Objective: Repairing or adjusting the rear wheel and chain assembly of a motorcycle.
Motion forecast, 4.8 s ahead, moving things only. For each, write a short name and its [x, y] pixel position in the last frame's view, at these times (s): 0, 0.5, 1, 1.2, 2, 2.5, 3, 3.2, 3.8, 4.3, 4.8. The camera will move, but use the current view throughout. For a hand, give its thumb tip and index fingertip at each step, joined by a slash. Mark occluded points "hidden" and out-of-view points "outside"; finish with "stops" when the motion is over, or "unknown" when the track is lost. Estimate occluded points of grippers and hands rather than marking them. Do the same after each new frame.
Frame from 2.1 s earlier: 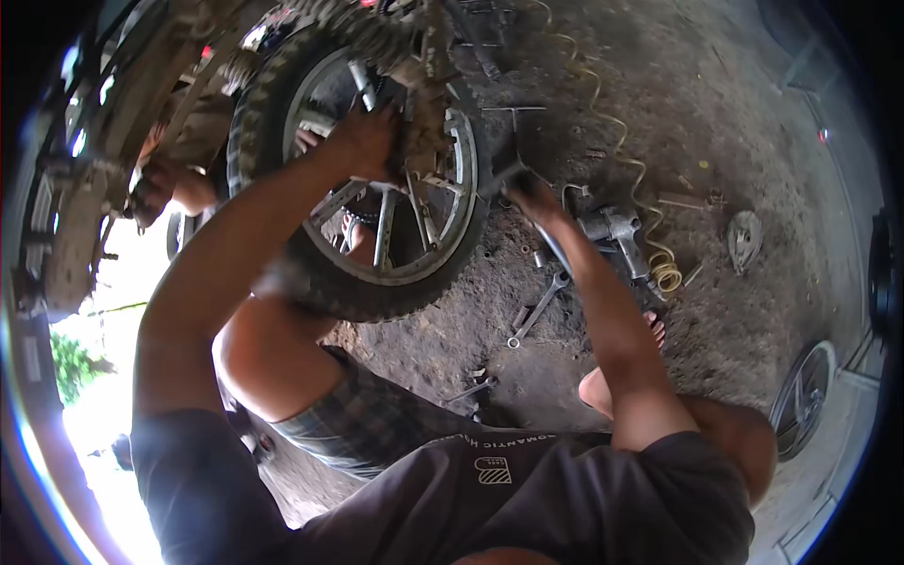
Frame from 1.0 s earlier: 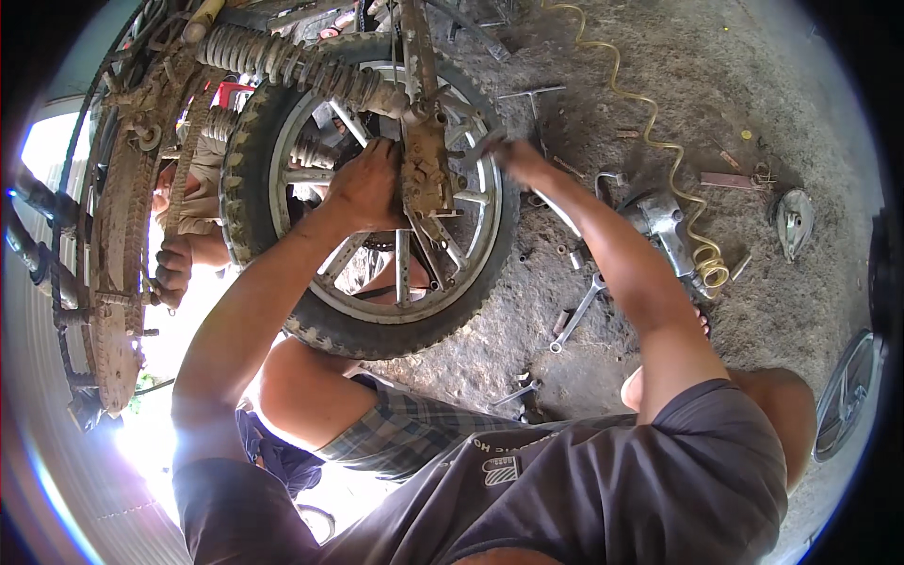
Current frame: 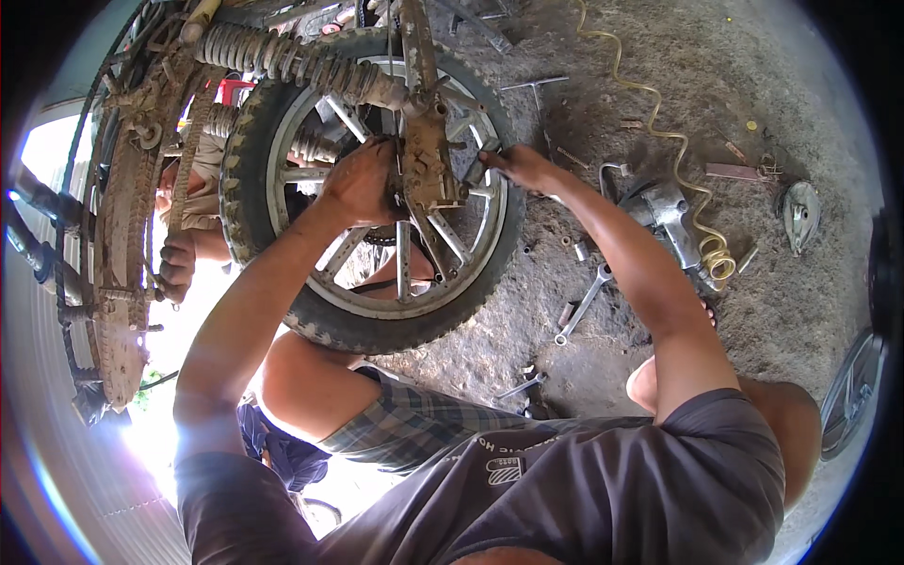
metal-handled hammer: [528, 184] [527, 218] [543, 224] [546, 224] [520, 278] [504, 287] [494, 303] [504, 298] [479, 311] stops
left hand: [409, 210]/[405, 152] [397, 209]/[397, 156] [399, 200]/[402, 151] [392, 201]/[396, 152] [380, 195]/[392, 147] [376, 188]/[385, 145] [375, 178]/[378, 144] [385, 169]/[391, 141] [377, 173]/[380, 143] [386, 161]/[386, 134] [387, 152]/[378, 135]
right hand: [485, 161]/[496, 176] [478, 166]/[477, 181] [511, 165]/[512, 186] [507, 166]/[506, 192] [494, 217]/[483, 228] [476, 224]/[479, 240] [469, 230]/[468, 262] [493, 225]/[482, 255] [454, 247]/[454, 281] [469, 237]/[461, 270] [451, 244]/[450, 278]

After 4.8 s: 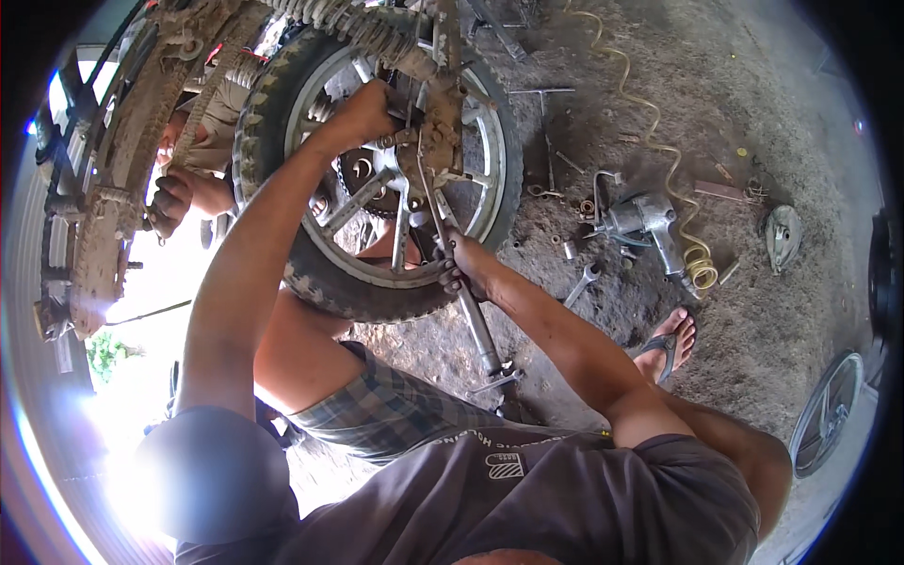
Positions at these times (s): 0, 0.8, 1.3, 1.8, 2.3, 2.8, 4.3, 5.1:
metal-handled hammer: [463, 290] [486, 352] [409, 285] [431, 268] [450, 265] [490, 277] [511, 236] [518, 233]
left hand: [403, 125]/[396, 109] [404, 119]/[399, 115] [437, 111]/[429, 108] [436, 109]/[428, 110] [432, 123]/[427, 116] [424, 134]/[422, 134] [419, 183]/[405, 186] [431, 214]/[432, 205]
right hand: [448, 226]/[443, 257] [432, 307]/[445, 272] [412, 278]/[431, 266] [440, 276]/[458, 271] [458, 278]/[472, 267] [485, 274]/[494, 269] [511, 245]/[518, 234] [528, 235]/[528, 218]

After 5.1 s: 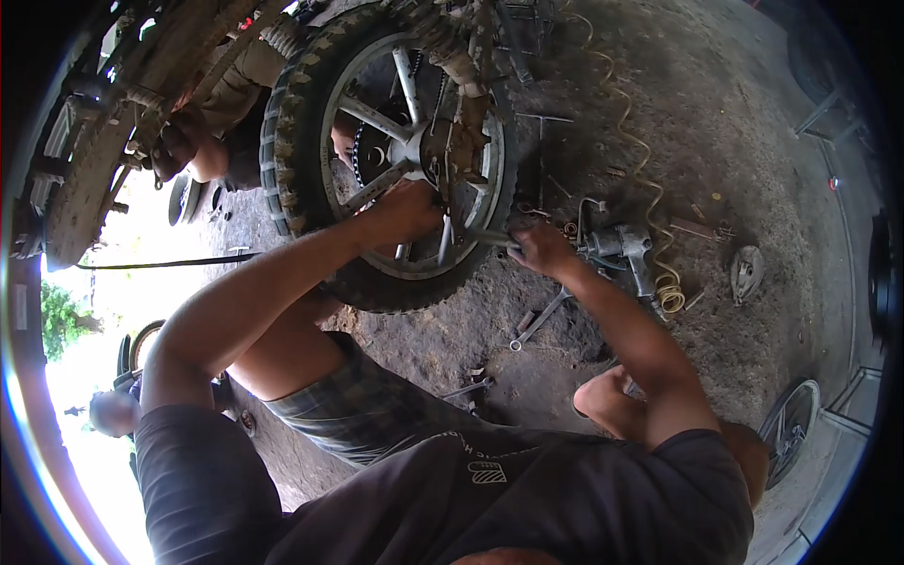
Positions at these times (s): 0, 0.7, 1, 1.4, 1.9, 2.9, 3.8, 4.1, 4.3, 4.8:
metal-handled hammer: [508, 242] [521, 205] [529, 188] [524, 188] [543, 221] [555, 242] stops
left hand: [436, 211]/[435, 203] [447, 234]/[446, 223] [437, 237]/[445, 225] [442, 237]/[445, 225] [417, 277]/[430, 265] [362, 195]/[377, 166] [309, 219]/[319, 196] [180, 315]/[184, 285] [276, 331]/[281, 330] [420, 330]/[425, 321]
right hand: [513, 246]/[515, 230] [534, 214]/[529, 200] [540, 195]/[534, 187] [539, 192]/[532, 178] [553, 231]/[555, 216] [469, 203]/[476, 196] [546, 243]/[570, 237] [512, 260]/[532, 254] [503, 278]/[521, 261] [462, 328]/[474, 322]

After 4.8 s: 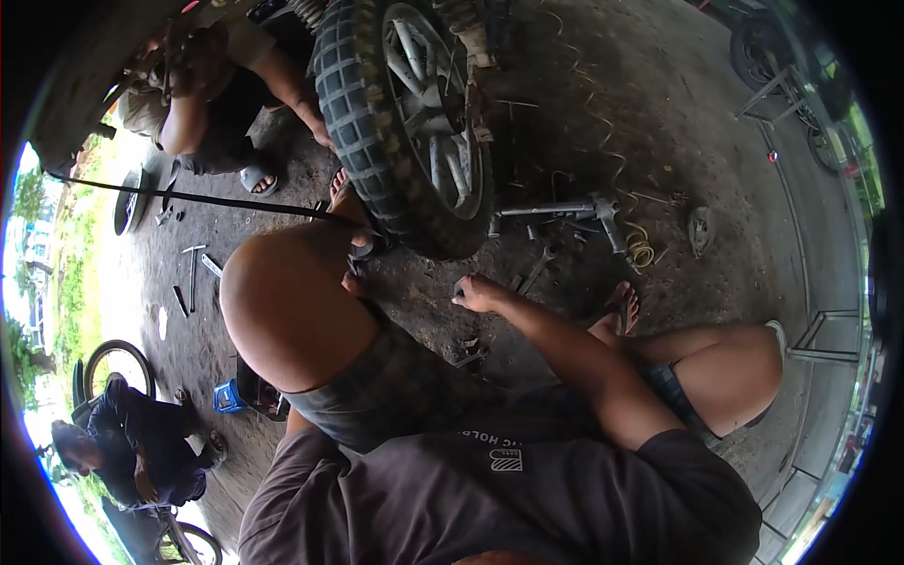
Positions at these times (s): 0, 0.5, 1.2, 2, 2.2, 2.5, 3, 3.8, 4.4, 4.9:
motorcycle rear wheel: [410, 120] [410, 120] [410, 120] [404, 143] [405, 140] [400, 142] [383, 153] [396, 131] stops
short dark metal punch: [459, 295] [455, 284] [525, 99] [482, 115] [488, 113] [480, 115] [464, 118] [503, 226] [518, 278] [518, 278]
left hand: [414, 304]/[416, 295] [397, 360]/[400, 354] [328, 165]/[344, 139] [381, 72]/[375, 56] [382, 71]/[369, 55] [377, 75]/[366, 56] [294, 56]/[313, 50] [215, 369]/[214, 368] [268, 379]/[267, 369] [184, 320]/[167, 304]
right hand: [451, 302]/[460, 297] [447, 265]/[462, 259] [547, 99]/[550, 96] [513, 108]/[507, 103] [517, 107]/[513, 105] [514, 110]/[506, 102] [497, 105]/[490, 101] [513, 200]/[530, 204] [536, 218]/[546, 209] [575, 135]/[576, 135]

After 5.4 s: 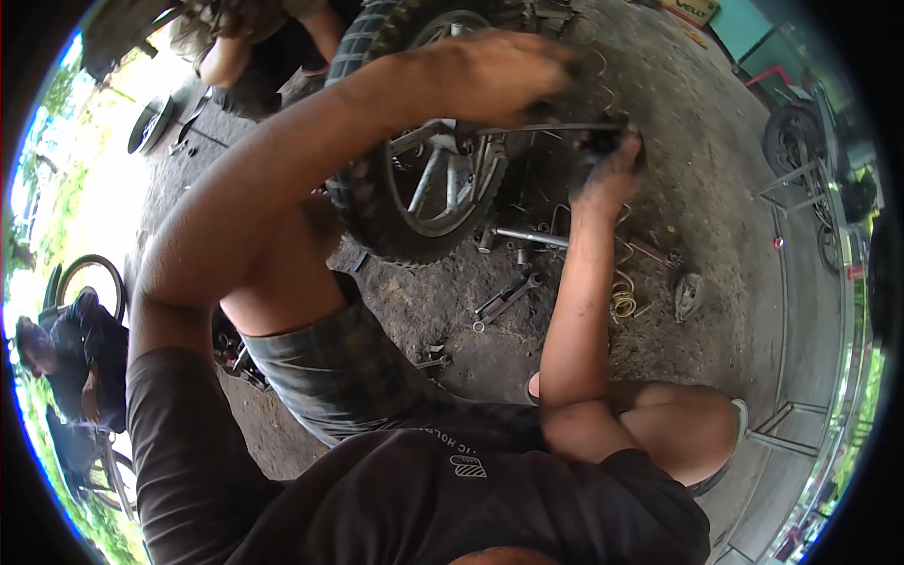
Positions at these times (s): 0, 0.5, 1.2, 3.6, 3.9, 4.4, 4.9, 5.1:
long steel rod: [554, 127] [565, 130] [528, 121] [525, 119] [541, 129] [527, 273] [471, 283] [471, 283]
motorcycle rear wheel: [424, 141] [423, 131] [416, 135] [415, 126] [424, 128] [409, 125] [420, 128] [420, 127]
left hand: [539, 100]/[558, 82] [447, 55]/[466, 40] [420, 30]/[417, 26] [401, 8]/[442, 3] [485, 53]/[498, 48] outside [447, 41]/[454, 19] [444, 41]/[439, 18]
right hand: [630, 127]/[615, 115] [596, 147]/[602, 149] [548, 136]/[549, 141] [552, 206]/[573, 209] [550, 137]/[568, 134] [558, 249]/[572, 242] [483, 167]/[491, 144] [463, 159]/[473, 136]

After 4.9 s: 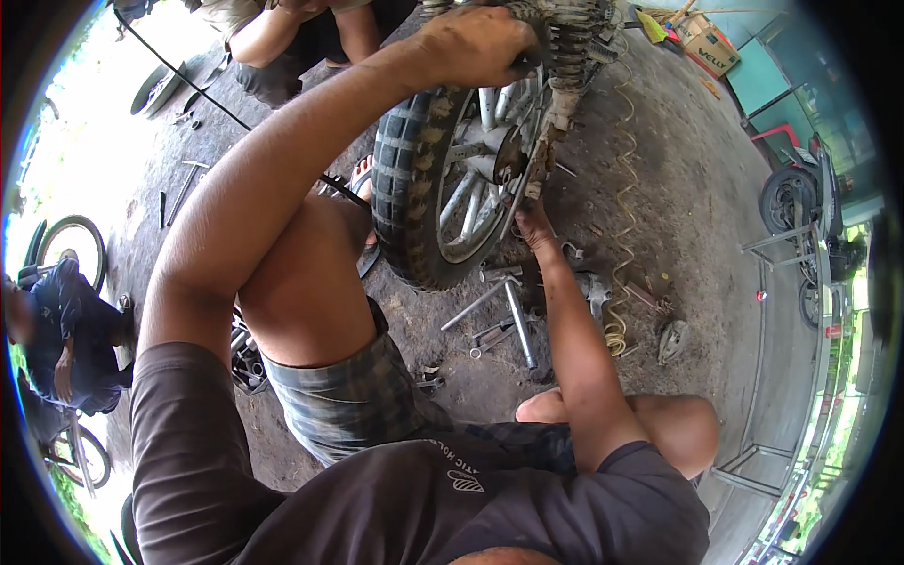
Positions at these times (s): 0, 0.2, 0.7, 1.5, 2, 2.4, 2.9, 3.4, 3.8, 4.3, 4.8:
motorcycle rear wheel: [463, 153] [464, 151] [456, 150] [464, 145] [447, 139] [442, 134] [465, 140] [453, 136] [450, 138] [458, 143] [468, 147]
left hand: [519, 72]/[526, 49] [516, 71]/[512, 45] [528, 20]/[539, 7] [418, 132]/[433, 115] [434, 131]/[442, 115] [368, 110]/[374, 99] [504, 156]/[528, 140] [462, 169]/[512, 140] [468, 173]/[500, 161] [471, 174]/[509, 158] [485, 176]/[504, 167]
right hand: [506, 198]/[515, 175] [489, 187]/[500, 165] [497, 181]/[511, 157] [496, 180]/[508, 162] [490, 175]/[509, 157] [498, 190]/[509, 168] [498, 182]/[505, 158] [462, 178]/[491, 144] [472, 182]/[504, 154] [472, 184]/[504, 163] [493, 269]/[506, 272]

